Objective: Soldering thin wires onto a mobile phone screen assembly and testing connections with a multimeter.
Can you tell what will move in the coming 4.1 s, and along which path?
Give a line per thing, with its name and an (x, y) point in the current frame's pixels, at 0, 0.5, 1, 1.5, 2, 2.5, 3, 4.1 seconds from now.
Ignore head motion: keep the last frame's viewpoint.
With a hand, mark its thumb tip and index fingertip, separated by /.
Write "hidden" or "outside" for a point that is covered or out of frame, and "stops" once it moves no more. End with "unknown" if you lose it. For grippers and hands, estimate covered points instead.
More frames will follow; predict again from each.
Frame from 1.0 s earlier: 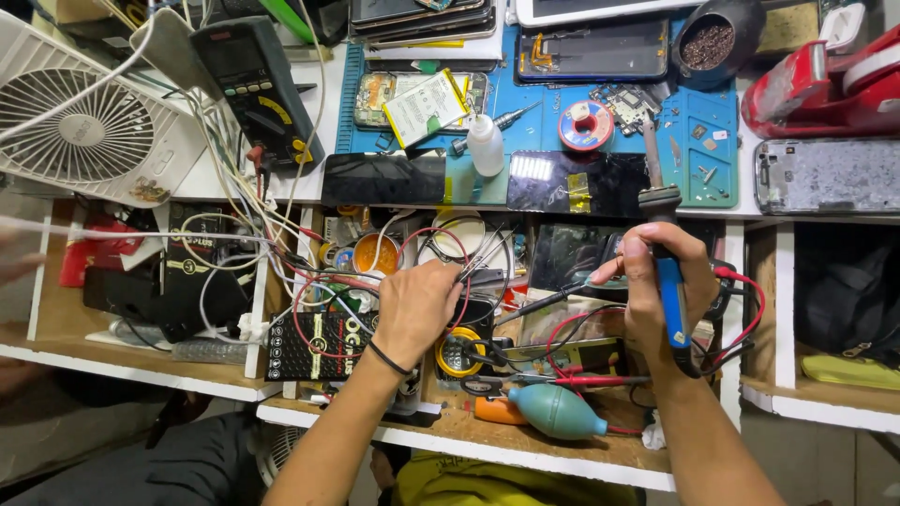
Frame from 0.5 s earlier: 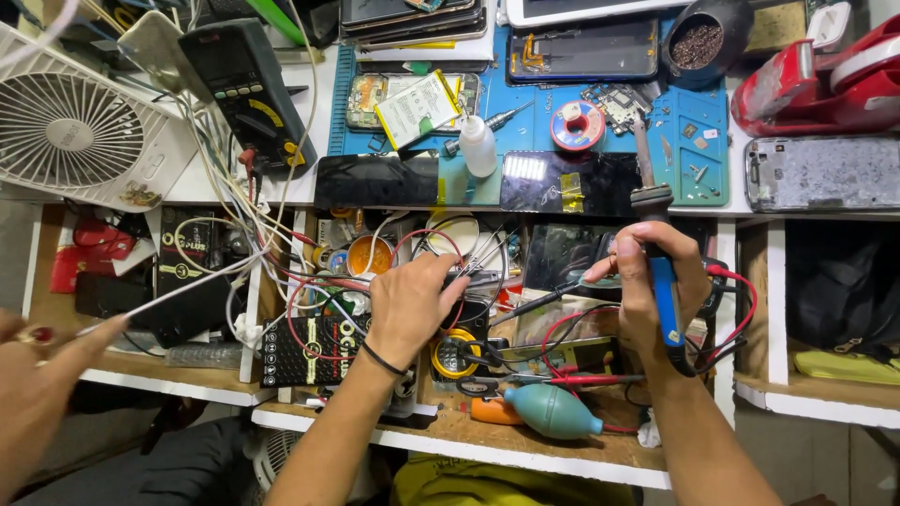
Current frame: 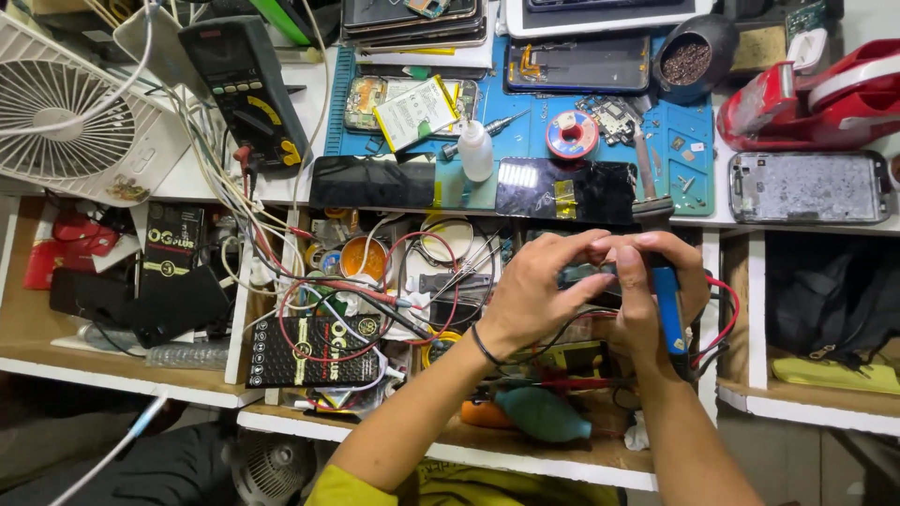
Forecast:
blue-handled soldering iron: (661, 264) (645, 264) (639, 255) (631, 254) (630, 256) (631, 256) (655, 249) (666, 254)
short thin wire: hidden (590, 258) (578, 253) (573, 253) (572, 257) (567, 254) (546, 225) (543, 202)
left hand: (604, 276)/(607, 235) (587, 263)/(588, 255) (565, 254)/(568, 251) (559, 258)/(565, 252) (559, 255)/(562, 252) (557, 257)/(558, 250) (534, 235)/(536, 237) (534, 208)/(532, 210)
right hand: (625, 241)/(639, 235) (599, 246)/(627, 234) (593, 245)/(618, 231) (595, 245)/(615, 230) (584, 249)/(612, 233) (587, 248)/(614, 234) (669, 253)/(656, 209) (647, 235)/(656, 225)

